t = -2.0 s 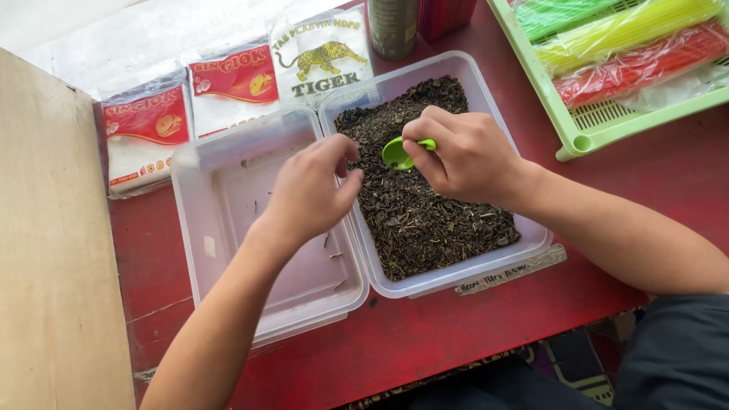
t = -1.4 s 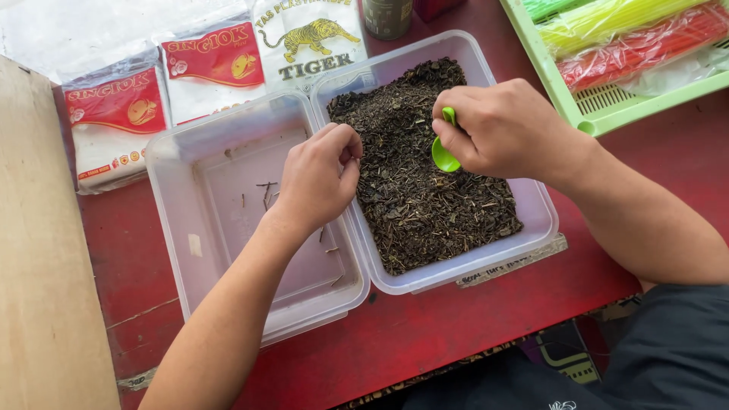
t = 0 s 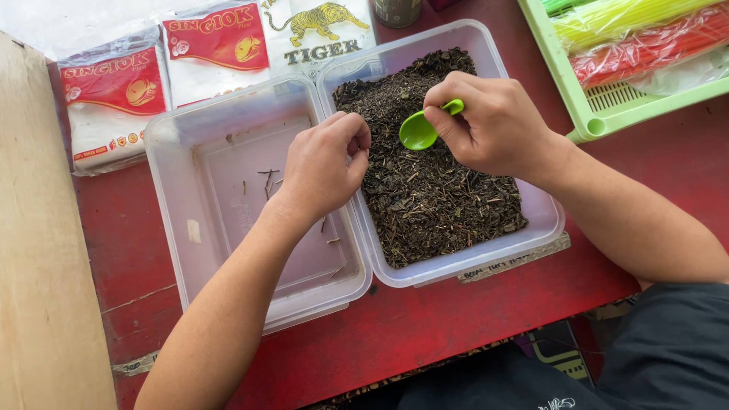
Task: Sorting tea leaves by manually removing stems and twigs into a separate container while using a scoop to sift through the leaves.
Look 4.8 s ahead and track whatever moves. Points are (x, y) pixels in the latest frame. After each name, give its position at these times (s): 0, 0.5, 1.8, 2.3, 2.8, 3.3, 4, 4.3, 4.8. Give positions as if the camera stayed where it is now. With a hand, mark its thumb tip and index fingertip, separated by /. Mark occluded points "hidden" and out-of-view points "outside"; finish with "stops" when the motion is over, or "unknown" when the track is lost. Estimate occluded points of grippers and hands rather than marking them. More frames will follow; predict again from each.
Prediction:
green plastic scoop: (423, 128) (418, 137) (407, 148) (404, 149) (404, 150) (409, 132) (409, 121) stops
short pale tea stem: hidden hidden hidden hidden (389, 178) (385, 165) (379, 145) (336, 135) hidden
left hand: (356, 155)/(362, 150) (356, 157)/(362, 150) (373, 164)/(365, 154) (378, 166)/(362, 156) (381, 172)/(363, 158) (397, 157)/(368, 161) (377, 144)/(371, 156) (329, 135)/(333, 157) (303, 164)/(266, 203)
right hand: (429, 109)/(434, 109) (424, 117)/(427, 115) (416, 123)/(417, 122) (419, 123)/(415, 125) (419, 124)/(415, 126) (429, 103)/(427, 104) (437, 92)/(434, 91) (443, 91)/(439, 91) (448, 92)/(444, 92)

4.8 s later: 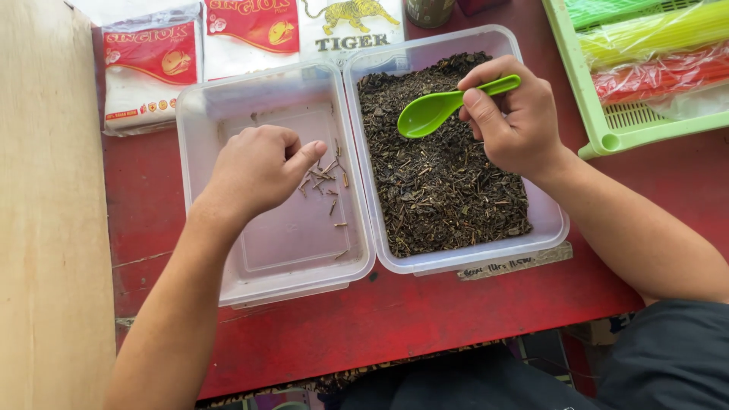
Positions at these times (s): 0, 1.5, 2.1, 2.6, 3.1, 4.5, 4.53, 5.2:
green plastic scoop: (432, 112) (468, 181) (439, 164) (460, 142) (447, 181) (456, 117) (456, 115) (451, 113)
left hand: (321, 144)/(282, 178) (392, 140)/(373, 154) (393, 140)/(374, 152) (391, 135)/(369, 151) (394, 136)/(373, 150) (398, 131)/(391, 120) (397, 132)/(392, 123) (402, 132)/(400, 127)
right hand: (469, 89)/(464, 88) (482, 147)/(491, 159) (434, 123)/(448, 141) (475, 93)/(482, 105) (447, 150)/(461, 157) (484, 113)/(484, 116) (485, 112)/(485, 115) (482, 112)/(478, 114)

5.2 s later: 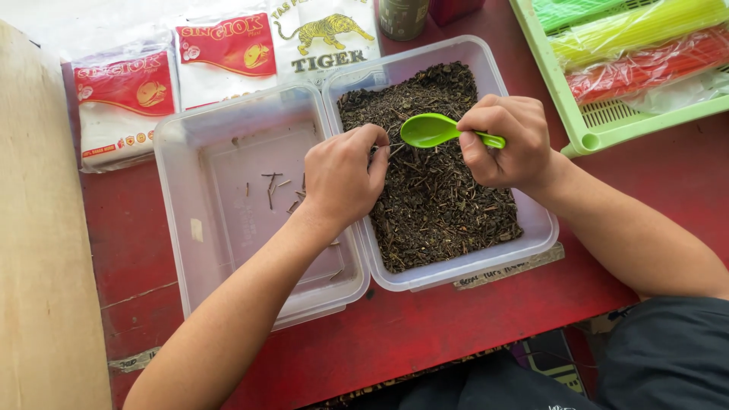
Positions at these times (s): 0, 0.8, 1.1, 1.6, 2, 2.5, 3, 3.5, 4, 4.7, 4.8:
green plastic scoop: (433, 130) (429, 117) (417, 103) (420, 103) (422, 105) (424, 102) (431, 119) (449, 135) (439, 139) (431, 135) (428, 135)
thin tea stem: (384, 147) (387, 139) (383, 138) (379, 128) (316, 147) (300, 179) hidden hidden hidden hidden hidden
left hand: (386, 150)/(384, 145) (385, 141)/(378, 147) (382, 143)/(376, 142) (373, 136)/(371, 139) (308, 164)/(301, 170) (286, 193)/(284, 201) (309, 185)/(299, 197) (382, 146)/(373, 153) (386, 152)/(377, 156) (401, 158)/(383, 162) (404, 162)/(385, 164)
right hand: (464, 127)/(460, 128) (458, 119)/(454, 114) (456, 118)/(438, 100) (457, 118)/(443, 102) (459, 119)/(446, 100) (462, 117)/(454, 100) (467, 123)/(459, 111) (475, 110)/(471, 121) (461, 106)/(462, 120) (466, 88)/(458, 106) (462, 89)/(454, 107)

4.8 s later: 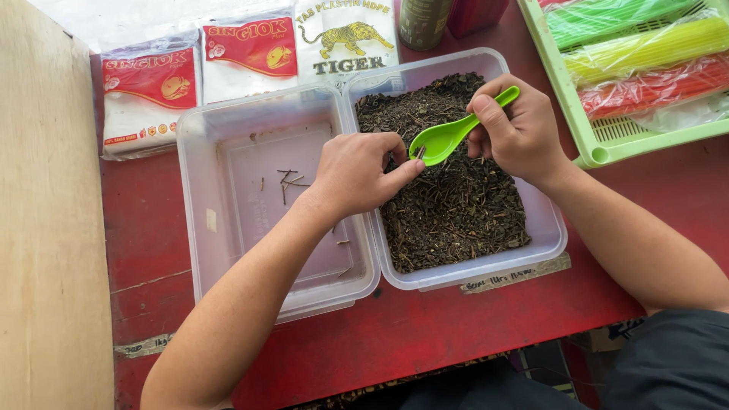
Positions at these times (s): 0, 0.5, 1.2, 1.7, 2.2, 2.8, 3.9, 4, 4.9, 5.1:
green plastic scoop: (443, 139) (445, 121) (445, 113) (444, 111) (442, 111) (443, 119) (433, 134) (433, 134) (437, 145) (446, 140)
brown tea twig: (419, 153) (410, 139) (370, 133) (311, 163) (313, 165) hidden hidden hidden hidden hidden
left hand: (419, 163)/(399, 165) (402, 149)/(397, 163) (362, 150)/(348, 161) (303, 178)/(295, 184) (308, 181)/(302, 185) (353, 198)/(337, 196) (397, 166)/(389, 148) (399, 166)/(389, 148) (407, 164)/(392, 151) (407, 163)/(392, 151)
right hand: (478, 96)/(469, 113) (466, 128)/(464, 122) (476, 129)/(468, 115) (474, 128)/(467, 113) (475, 130)/(468, 115) (480, 138)/(466, 116) (469, 151)/(453, 132) (466, 148)/(452, 132) (466, 115)/(460, 120) (480, 107)/(474, 108)

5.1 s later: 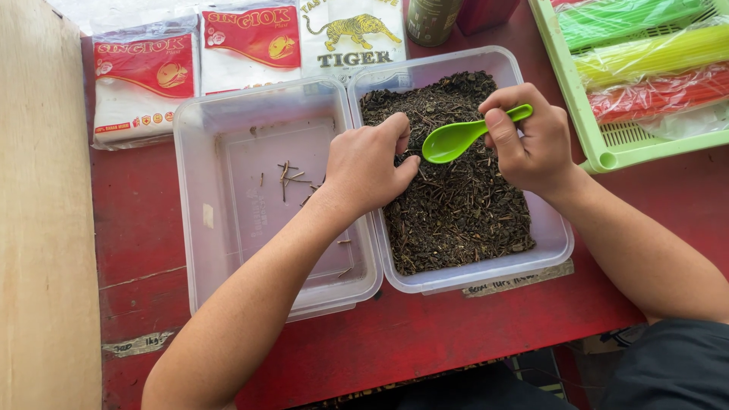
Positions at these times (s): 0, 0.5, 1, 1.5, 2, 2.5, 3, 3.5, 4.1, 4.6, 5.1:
green plastic scoop: (454, 140) (450, 153) (451, 151) (449, 154) (448, 159) (448, 151) (450, 145) (451, 132) (447, 128) (447, 130) (463, 106)
brown tea stem: hidden hidden (429, 174) hidden hidden hidden (429, 164) (428, 150) (428, 148) (431, 150) (423, 140)
left hand: (413, 163)/(398, 151) (415, 168)/(399, 151) (420, 164)/(400, 149) (406, 170)/(399, 155) (416, 172)/(399, 154) (428, 164)/(400, 152) (410, 136)/(397, 149) (432, 161)/(406, 163) (424, 164)/(407, 159) (421, 154)/(405, 158) (414, 150)/(405, 154)
right hand: (492, 108)/(485, 108) (481, 113)/(475, 112) (483, 108)/(476, 104) (481, 113)/(478, 109) (475, 116)/(468, 113) (485, 107)/(475, 103) (489, 100)/(483, 100) (495, 92)/(492, 91) (493, 95)/(482, 100) (494, 96)/(482, 100) (497, 113)/(487, 106)

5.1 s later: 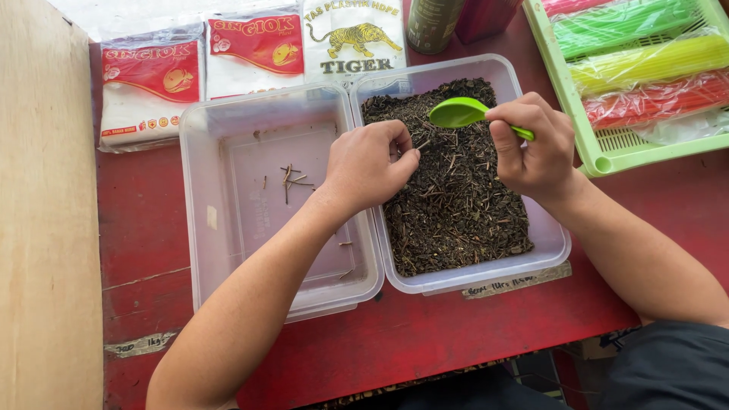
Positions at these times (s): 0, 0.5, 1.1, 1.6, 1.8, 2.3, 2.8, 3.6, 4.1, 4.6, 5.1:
green plastic scoop: (461, 112) (456, 120) (454, 124) (447, 114) (445, 113) (473, 118) (460, 109) (471, 137) (463, 148) (463, 171) (454, 169)
brown tea stem: (423, 145) (409, 122) (323, 165) hidden hidden hidden hidden hidden hidden hidden hidden
left hand: (414, 154)/(405, 158) (399, 129)/(398, 137) (309, 176)/(307, 172) (340, 172)/(329, 170) (383, 164)/(375, 162) (403, 160)/(385, 159) (411, 164)/(389, 165) (410, 165)/(391, 164) (417, 178)/(394, 164) (422, 188)/(401, 151) (433, 186)/(401, 149)
right hand: (493, 119)/(484, 112) (486, 124)/(478, 120) (498, 125)/(484, 120) (485, 130)/(472, 117) (481, 125)/(468, 111) (506, 107)/(490, 105) (494, 103)/(480, 101) (508, 106)/(494, 116) (494, 108)/(483, 123) (482, 123)/(476, 134) (477, 119)/(470, 134)

